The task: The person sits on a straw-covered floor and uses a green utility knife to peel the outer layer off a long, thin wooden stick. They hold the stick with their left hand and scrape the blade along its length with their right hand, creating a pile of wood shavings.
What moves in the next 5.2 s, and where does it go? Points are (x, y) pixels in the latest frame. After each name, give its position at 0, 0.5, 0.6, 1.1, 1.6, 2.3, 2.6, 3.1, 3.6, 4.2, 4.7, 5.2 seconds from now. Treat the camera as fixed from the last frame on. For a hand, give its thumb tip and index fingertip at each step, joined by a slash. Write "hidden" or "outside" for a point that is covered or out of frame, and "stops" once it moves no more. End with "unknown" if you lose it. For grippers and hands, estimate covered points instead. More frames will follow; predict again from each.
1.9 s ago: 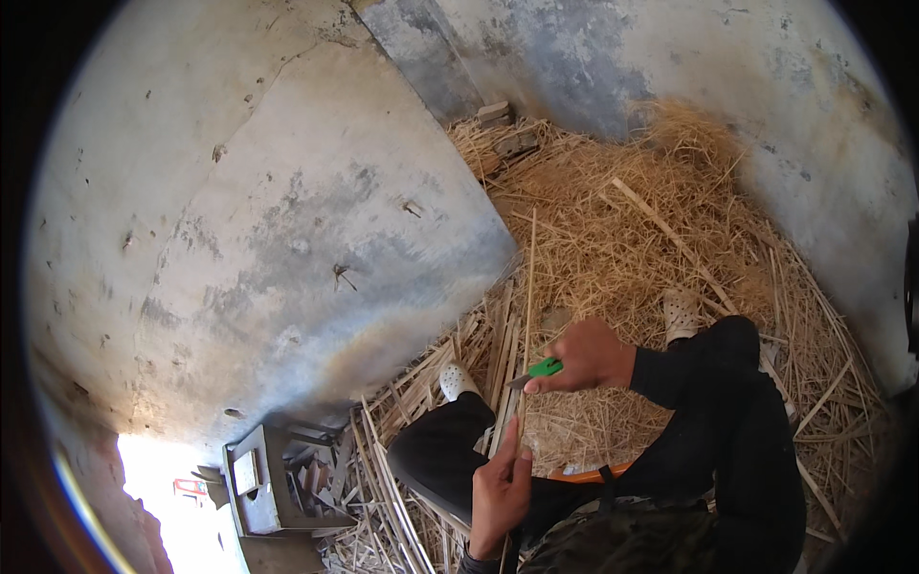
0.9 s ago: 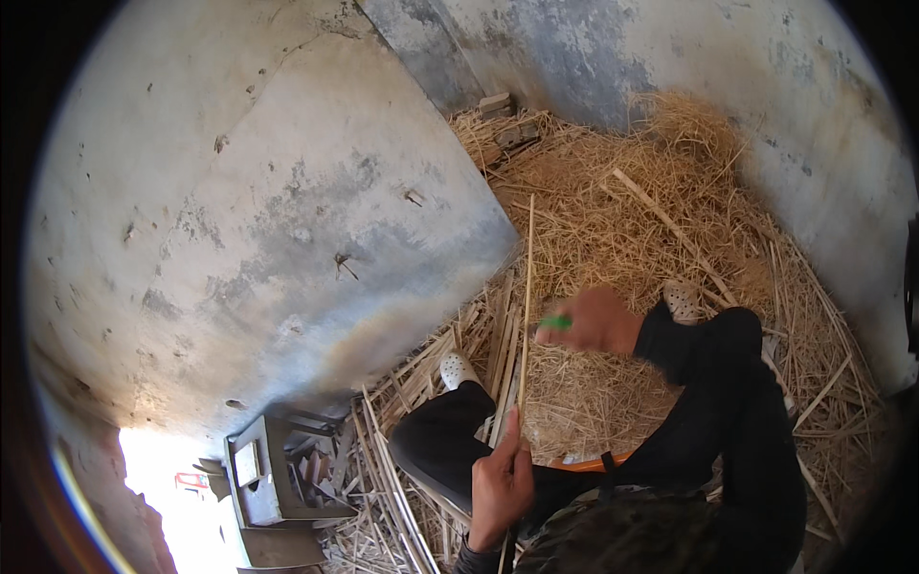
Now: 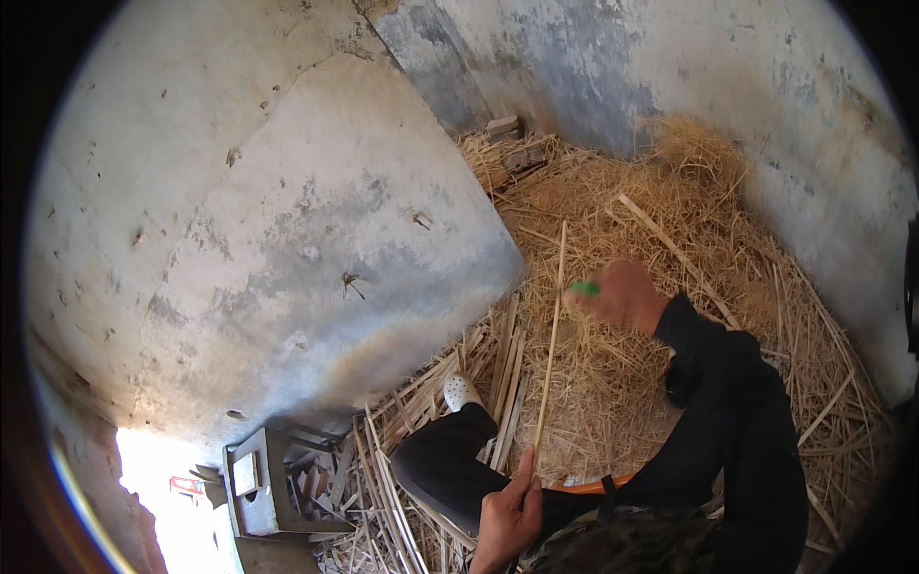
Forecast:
long thin wooden stick: (547, 390) (523, 398) (528, 393) (529, 400) (530, 399) (529, 399) (536, 392) (539, 401) (542, 401) (538, 358) (618, 325) (575, 334)
green utility knife: (586, 288) (600, 278) (564, 369) (569, 302) (552, 359) (566, 317) (565, 354) (566, 334) (576, 311) (632, 254) (674, 208) (622, 248)
left hand: (536, 484)/(527, 451) (524, 470)/(516, 443) (528, 460)/(519, 433) (530, 468)/(514, 438) (532, 470)/(517, 440) (525, 468)/(526, 435) (534, 461)/(532, 428) (536, 468)/(527, 438) (539, 485)/(528, 456) (533, 412)/(551, 397) (593, 394)/(604, 388) (566, 396)/(569, 378)
right hand: (570, 306)/(606, 305) (589, 294)/(625, 296) (557, 374)/(594, 354) (545, 344)/(592, 336) (543, 353)/(587, 343) (546, 361)/(577, 343) (548, 389)/(585, 356) (552, 355)/(590, 345) (560, 325)/(601, 322) (606, 249)/(624, 271) (658, 191)/(653, 213) (610, 255)/(636, 272)

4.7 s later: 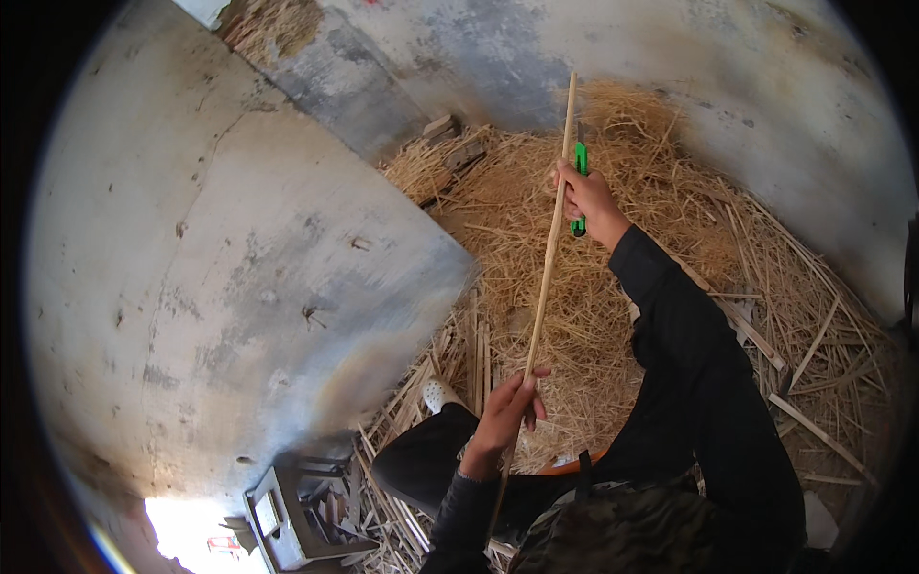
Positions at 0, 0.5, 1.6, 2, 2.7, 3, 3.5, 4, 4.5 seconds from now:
long thin wooden stick: (541, 309) (502, 325) (444, 367) (456, 333) (480, 350) (486, 354) (450, 371) (476, 332) (465, 345)
green utility knife: (580, 178) (530, 232) (583, 171) (498, 288) (499, 328) (505, 287) (574, 179) (496, 269) (487, 320)
left hand: (530, 380)/(546, 371) (503, 386)/(508, 367) (473, 468)/(475, 450) (465, 378)/(471, 361) (492, 404)/(486, 383) (500, 418)/(497, 399) (472, 455)/(473, 433) (484, 393)/(495, 373) (484, 409)/(482, 392)
right hand: (560, 165)/(559, 189) (515, 242)/(553, 251) (550, 185)/(587, 201) (480, 307)/(524, 297) (488, 342)/(535, 318) (494, 310)/(531, 285) (546, 156)/(580, 178) (478, 306)/(523, 289) (477, 345)/(514, 308)

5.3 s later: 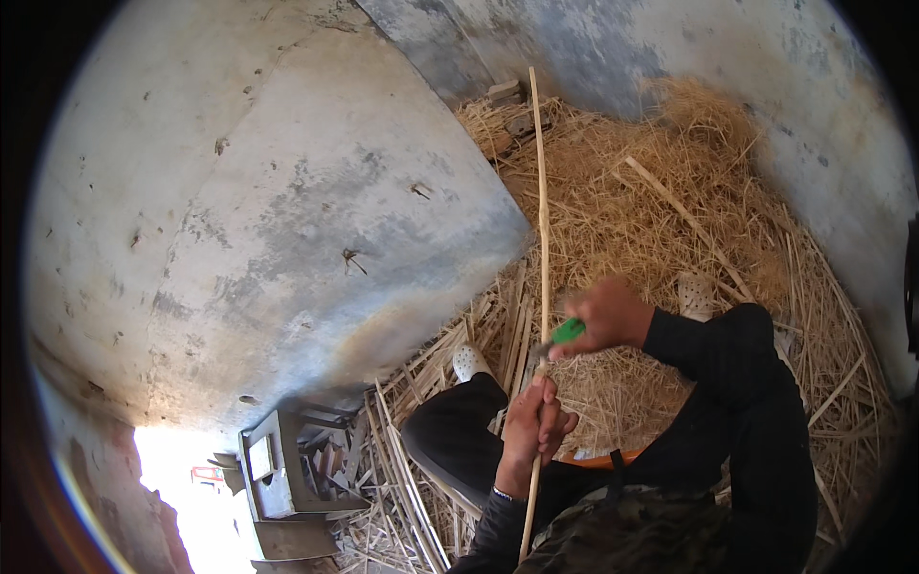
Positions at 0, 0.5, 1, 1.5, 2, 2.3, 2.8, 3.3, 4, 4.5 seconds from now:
long thin wooden stick: (546, 316) (553, 330) (561, 343) (547, 334) (546, 335) (553, 338) (566, 339) (568, 342) (571, 332) (546, 309)
green utility knife: (569, 331) (577, 279) (592, 246) (575, 269) (558, 311) (567, 283) (581, 242) (590, 236) (667, 170) (608, 228)
left hand: (534, 376)/(549, 394) (546, 387)/(553, 404) (553, 383)/(558, 396) (540, 406)/(548, 420) (534, 404)/(540, 420) (544, 402)/(553, 419) (553, 409)/(563, 428) (552, 408)/(562, 428) (557, 410)/(565, 431) (536, 384)/(552, 403)
right hand: (556, 360)/(592, 323) (564, 302)/(602, 272) (584, 270)/(610, 236) (568, 289)/(605, 269) (549, 326)/(580, 311) (558, 298)/(579, 279) (580, 217)/(587, 260) (571, 235)/(574, 264) (654, 157)/(650, 167) (589, 248)/(623, 247)

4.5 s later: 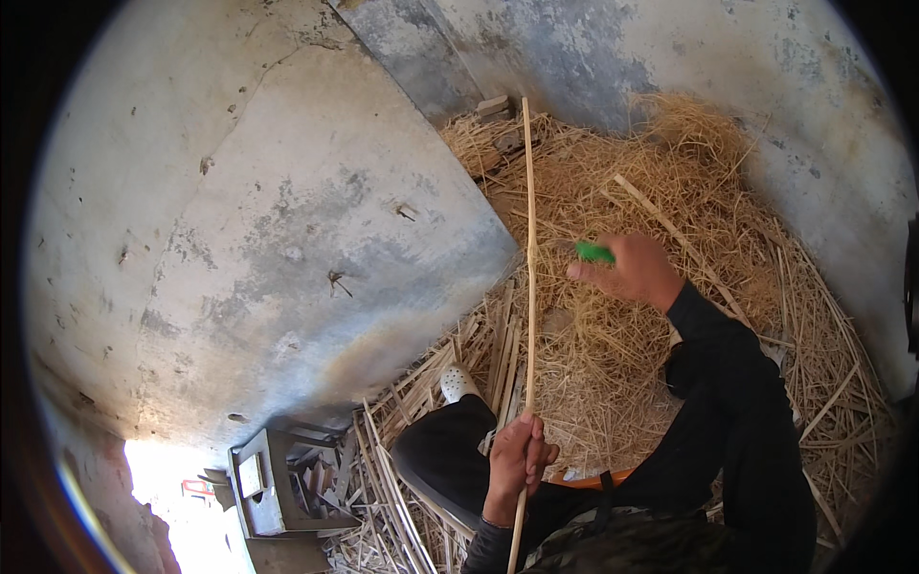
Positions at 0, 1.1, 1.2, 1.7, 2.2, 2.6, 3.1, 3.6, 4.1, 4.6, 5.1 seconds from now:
long thin wooden stick: (531, 337) (539, 372) (567, 358) (543, 336) (548, 360) (535, 371) (520, 328) (533, 304) (544, 305) (580, 323) (514, 388)
green utility knife: (596, 253) (579, 265) (676, 188) (572, 293) (578, 269) (618, 219) (649, 244) (759, 310) (761, 354) (629, 344) (562, 403)
left hand: (522, 412)/(538, 432) (532, 436)/(546, 458) (528, 480)/(540, 500) (527, 428)/(536, 458) (534, 425)/(542, 455) (519, 453)/(525, 481) (512, 407)/(525, 440) (528, 388)/(527, 413) (536, 416)/(538, 434) (548, 455)/(529, 469) (507, 450)/(532, 442)
right hand: (575, 274)/(611, 271) (577, 268)/(611, 268) (655, 196)/(680, 225) (559, 311)/(604, 301) (572, 295)/(605, 260) (600, 245)/(617, 237) (639, 246)/(661, 258) (757, 316)/(747, 324) (740, 346)/(736, 350) (596, 352)/(586, 352) (542, 417)/(585, 402)

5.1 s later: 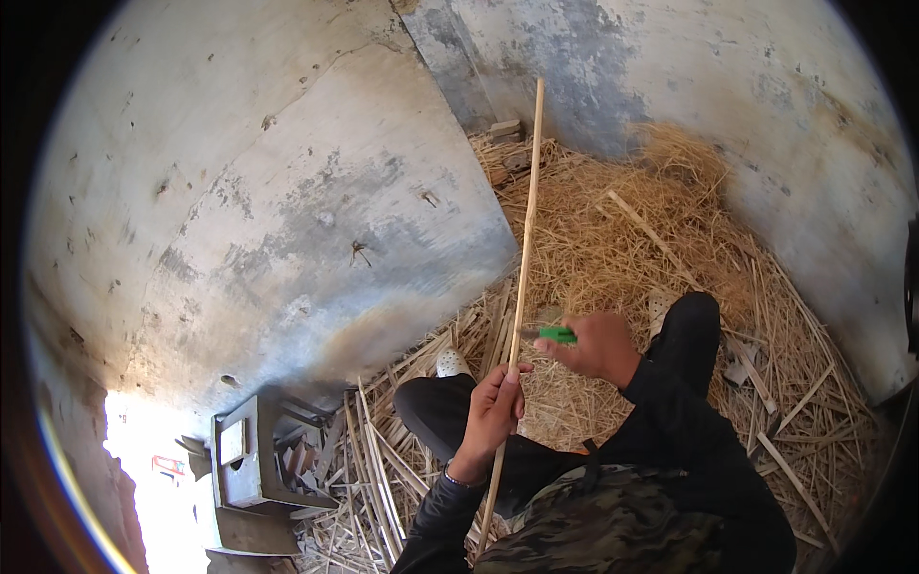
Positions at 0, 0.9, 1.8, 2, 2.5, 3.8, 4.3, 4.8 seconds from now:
long thin wooden stick: (520, 316) (529, 359) (503, 354) (503, 361) (498, 370) (532, 372) (525, 343) (535, 370)
green utility knife: (557, 334) (558, 343) (580, 234) (524, 378) (526, 342) (559, 309) (550, 341) (562, 306)
left hand: (512, 368)/(531, 370) (526, 414)/(540, 415) (502, 437)/(517, 431) (501, 431)/(511, 416) (502, 432)/(502, 413) (534, 440)/(540, 424) (506, 428)/(529, 419) (526, 438)/(543, 436)
right hand: (541, 341)/(575, 340) (546, 351)/(582, 347) (559, 225)/(590, 255) (506, 396)/(547, 375) (505, 375)/(534, 356) (542, 328)/(579, 319) (531, 356)/(571, 349) (548, 315)/(585, 301)

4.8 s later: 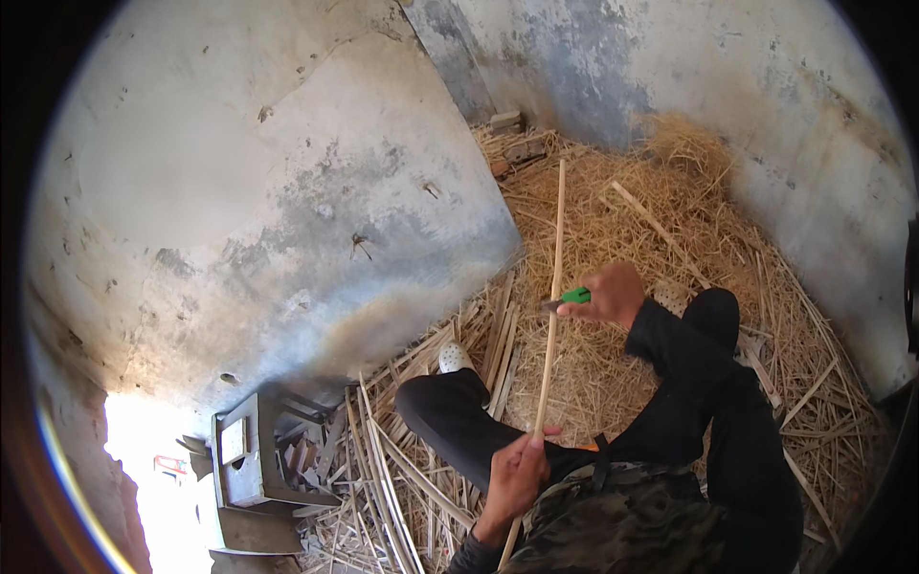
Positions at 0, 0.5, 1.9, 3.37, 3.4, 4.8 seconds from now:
long thin wooden stick: (549, 364) (527, 323) (567, 298) (535, 309) (533, 311) (544, 324)
green utility knife: (576, 297) (575, 276) (597, 252) (559, 340) (565, 317) (579, 260)
left hand: (539, 435)/(556, 433) (515, 426)/(537, 417) (549, 391)/(562, 386) (526, 404)/(535, 387) (526, 404)/(535, 387) (537, 409)/(547, 393)
right hand: (562, 307)/(598, 293) (555, 285)/(589, 295) (575, 244)/(572, 269) (543, 346)/(585, 337) (544, 332)/(586, 328) (561, 271)/(599, 275)

